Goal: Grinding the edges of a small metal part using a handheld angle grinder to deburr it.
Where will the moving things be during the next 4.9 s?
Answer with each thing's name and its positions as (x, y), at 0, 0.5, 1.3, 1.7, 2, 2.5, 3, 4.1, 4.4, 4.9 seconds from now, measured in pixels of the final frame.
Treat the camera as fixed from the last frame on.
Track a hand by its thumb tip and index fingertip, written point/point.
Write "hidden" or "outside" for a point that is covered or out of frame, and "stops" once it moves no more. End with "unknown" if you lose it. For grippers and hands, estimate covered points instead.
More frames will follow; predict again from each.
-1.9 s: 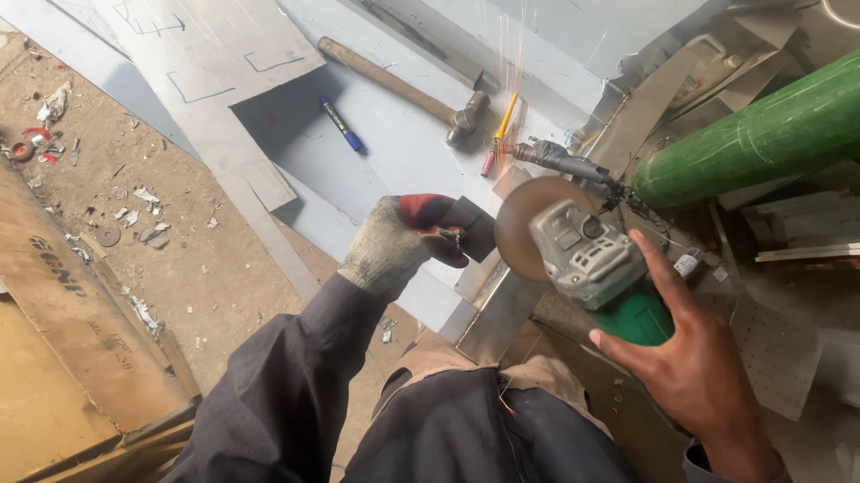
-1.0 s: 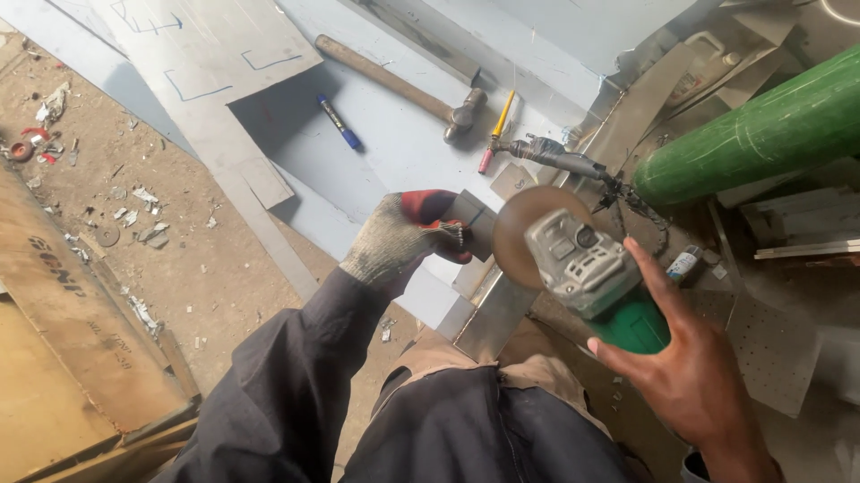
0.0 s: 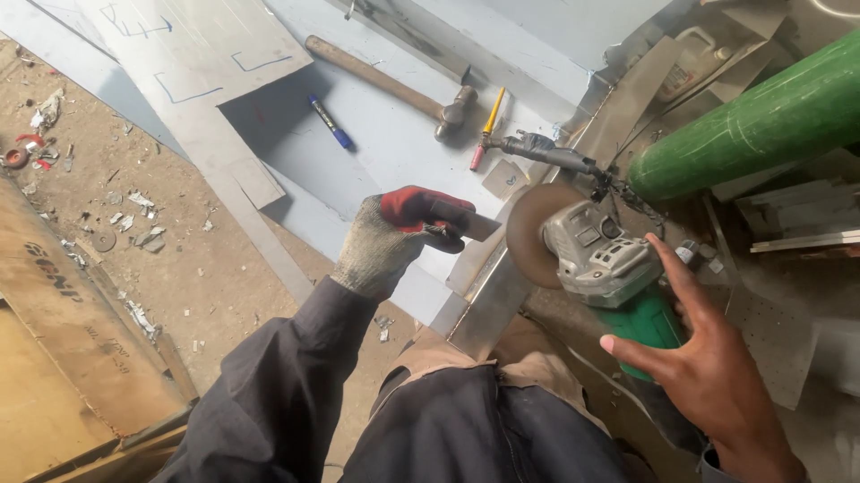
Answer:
green and grey angle grinder: (621, 291) (630, 281) (605, 242) (596, 283) (603, 271) (599, 266) (607, 268) (658, 277) (661, 269) (633, 255)
small square metal plate: (478, 227) (485, 223) (472, 223) (444, 200) (456, 202) (451, 221) (444, 231) (420, 220) (429, 217) (479, 216)
left hand: (442, 246)/(466, 225) (456, 227)/(478, 192) (453, 231)/(459, 211) (429, 222)/(432, 196) (440, 208)/(438, 195) (431, 222)/(430, 211) (428, 251)/(442, 212) (428, 225)/(398, 194) (412, 240)/(401, 210) (466, 239)/(474, 227)
right hand: (604, 334)/(648, 227) (610, 321)/(671, 219) (584, 292)/(643, 177) (583, 327)/(628, 218) (579, 315)/(642, 202) (581, 315)/(636, 205) (587, 314)/(649, 209) (636, 310)/(703, 223) (641, 302)/(706, 218) (610, 299)/(680, 198)

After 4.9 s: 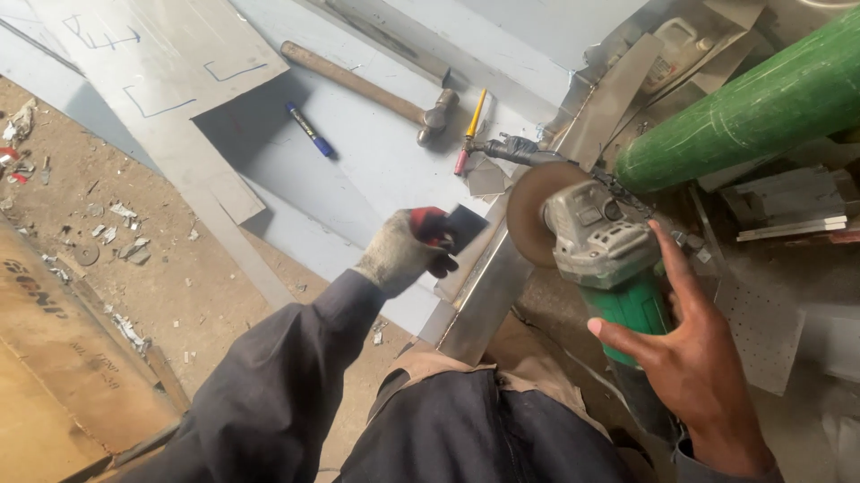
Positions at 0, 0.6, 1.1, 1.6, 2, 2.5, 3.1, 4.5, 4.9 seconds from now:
green and grey angle grinder: (615, 272) (592, 302) (578, 272) (594, 271) (580, 297) (594, 294) (574, 271) (593, 266) (596, 317)
small square metal plate: (462, 228) (457, 235) (462, 254) (460, 241) (431, 222) (427, 256) (445, 220) (482, 251) (458, 242)
left hand: (450, 251)/(458, 239) (429, 265)/(445, 259) (450, 275)/(461, 267) (438, 258)/(439, 261) (408, 248)/(442, 222) (421, 247)/(433, 213) (439, 224)/(428, 221) (451, 248)/(469, 239) (435, 239)/(447, 237)
right hand: (593, 318)/(661, 212) (580, 346)/(620, 240) (560, 320)/(614, 204) (568, 320)/(634, 209) (563, 338)/(612, 236) (574, 329)/(634, 229) (552, 317)/(616, 208) (572, 319)/(632, 202) (581, 360)/(620, 251)

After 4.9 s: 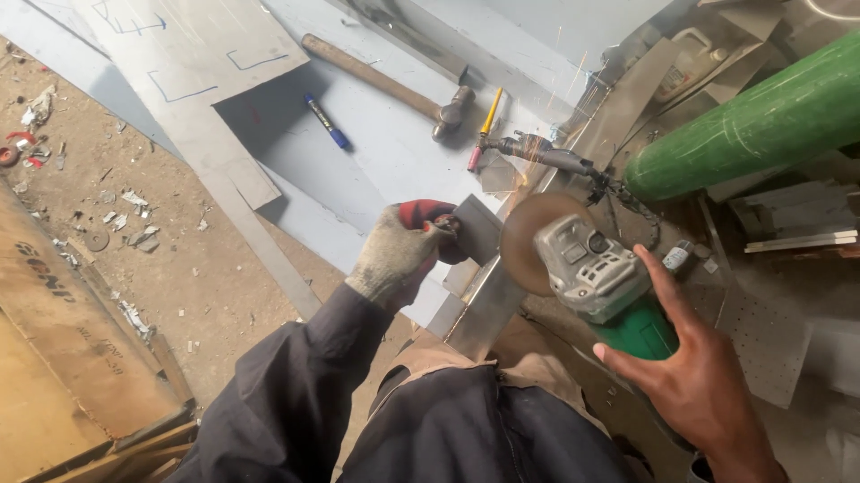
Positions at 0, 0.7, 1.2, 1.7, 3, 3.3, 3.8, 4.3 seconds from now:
green and grey angle grinder: (615, 305) (614, 293) (634, 285) (608, 253) (596, 322) (615, 313) (597, 320) (627, 296)
small square metal plate: (477, 229) (475, 223) (466, 218) (471, 217) (486, 191) (484, 193) (467, 186) (433, 213)
left hand: (455, 226)/(467, 224) (450, 235)/(475, 219) (440, 212)/(459, 202) (454, 212)/(462, 187) (458, 205)/(462, 172) (460, 189)/(463, 170) (446, 182)/(455, 166) (414, 215)/(426, 189)
right hand: (599, 347)/(640, 241) (596, 337)/(647, 225) (613, 325)/(674, 223) (590, 299)/(654, 190) (578, 368)/(616, 256) (598, 364)/(646, 249) (579, 363)/(618, 253) (607, 337)/(667, 236)

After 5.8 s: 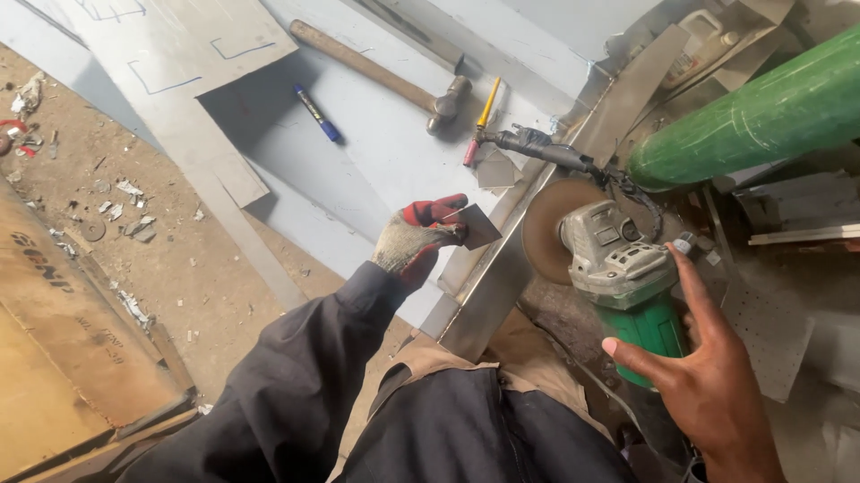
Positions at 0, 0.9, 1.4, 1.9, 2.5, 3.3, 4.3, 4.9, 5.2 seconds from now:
green and grey angle grinder: (629, 297) (564, 291) (590, 287) (582, 325) (594, 318) (601, 325) (595, 332) (559, 359) (554, 296)
small square metal plate: (472, 227) (444, 270) (444, 258) (431, 264) (448, 254) (420, 251) (433, 247) (406, 234) (423, 239)
left hand: (459, 240)/(452, 213) (422, 290)/(452, 269) (409, 283)/(438, 270) (392, 291)/(432, 281) (415, 271)/(437, 270) (416, 272)/(419, 236) (410, 238)/(409, 223) (389, 236)/(390, 223) (403, 236)/(406, 217)
right hand: (608, 337)/(671, 238) (546, 338)/(594, 219) (567, 338)/(629, 225) (568, 369)/(609, 254) (571, 367)/(621, 245) (585, 372)/(634, 257) (576, 385)/(638, 255) (546, 407)/(571, 283) (535, 354)/(591, 222)

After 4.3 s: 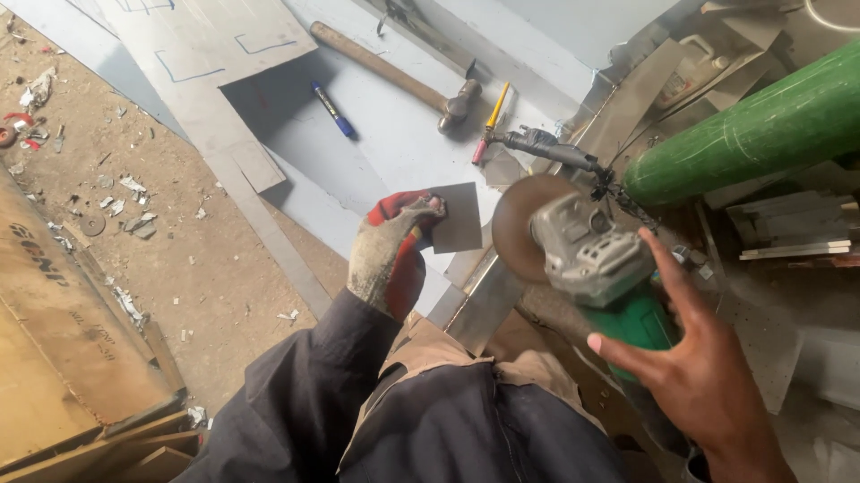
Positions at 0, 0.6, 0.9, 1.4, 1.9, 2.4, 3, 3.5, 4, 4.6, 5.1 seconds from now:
green and grey angle grinder: (610, 290) (575, 317) (573, 253) (575, 300) (603, 281) (626, 298) (594, 310) (615, 283) (591, 256) (609, 303) (589, 297)
small square metal plate: (454, 217) (428, 206) (445, 210) (424, 177) (462, 194) (462, 206) (426, 205) (434, 194) (440, 217) (407, 212) (393, 235)
left hand: (433, 206)/(432, 195) (413, 206)/(414, 194) (426, 206)/(430, 189) (413, 174)/(419, 170) (463, 219)/(445, 212) (441, 243)/(456, 219) (397, 221)/(424, 185) (413, 207)/(412, 158) (434, 216)/(437, 181) (391, 201)/(410, 198) (382, 223)/(387, 240)
right hand: (592, 338)/(650, 220) (562, 362)/(587, 247) (555, 306)/(608, 186) (565, 348)/(600, 242) (584, 329)/(633, 204) (613, 344)/(674, 220) (585, 353)/(624, 240) (593, 331)/(649, 222) (566, 313)/(631, 174) (582, 336)/(627, 229) (568, 327)/(618, 215)

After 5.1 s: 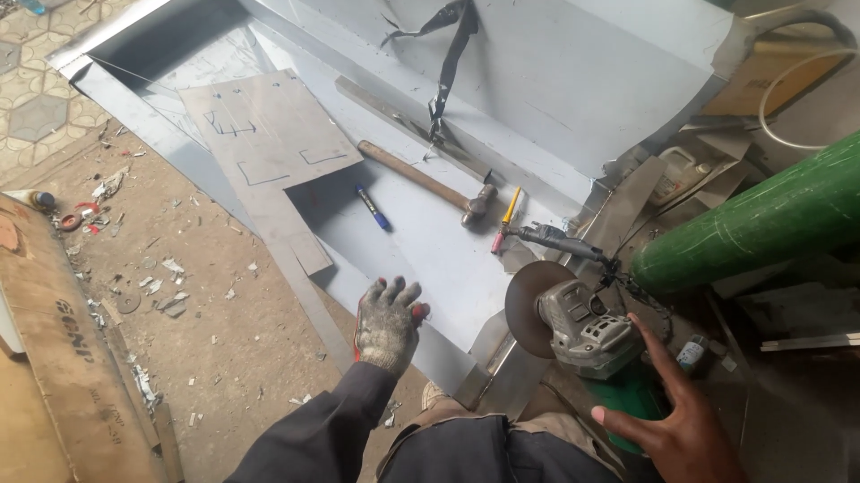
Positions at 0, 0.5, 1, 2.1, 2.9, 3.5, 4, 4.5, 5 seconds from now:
green and grey angle grinder: (609, 366) (608, 371) (601, 373) (612, 377) (622, 348) (596, 336) (618, 357) (617, 349) (560, 276)
small square metal plate: (432, 314) (418, 326) (420, 327) (483, 307) (487, 312) (503, 325) (478, 306) (469, 315) (440, 301)
left hand: (419, 305)/(422, 319) (414, 330)/(429, 319) (420, 333)/(395, 282) (486, 320)/(475, 319) (466, 329)/(483, 314) (490, 319)/(491, 313) (454, 310)/(456, 301) (450, 308)/(457, 294) (419, 302)/(421, 279)
right hand: (594, 392)/(624, 298) (590, 400)/(620, 306) (586, 412)/(617, 319) (600, 417)/(629, 313) (606, 389)/(643, 288) (584, 379)/(615, 280) (605, 397)/(636, 300) (602, 388)/(637, 293) (567, 274)/(537, 283)

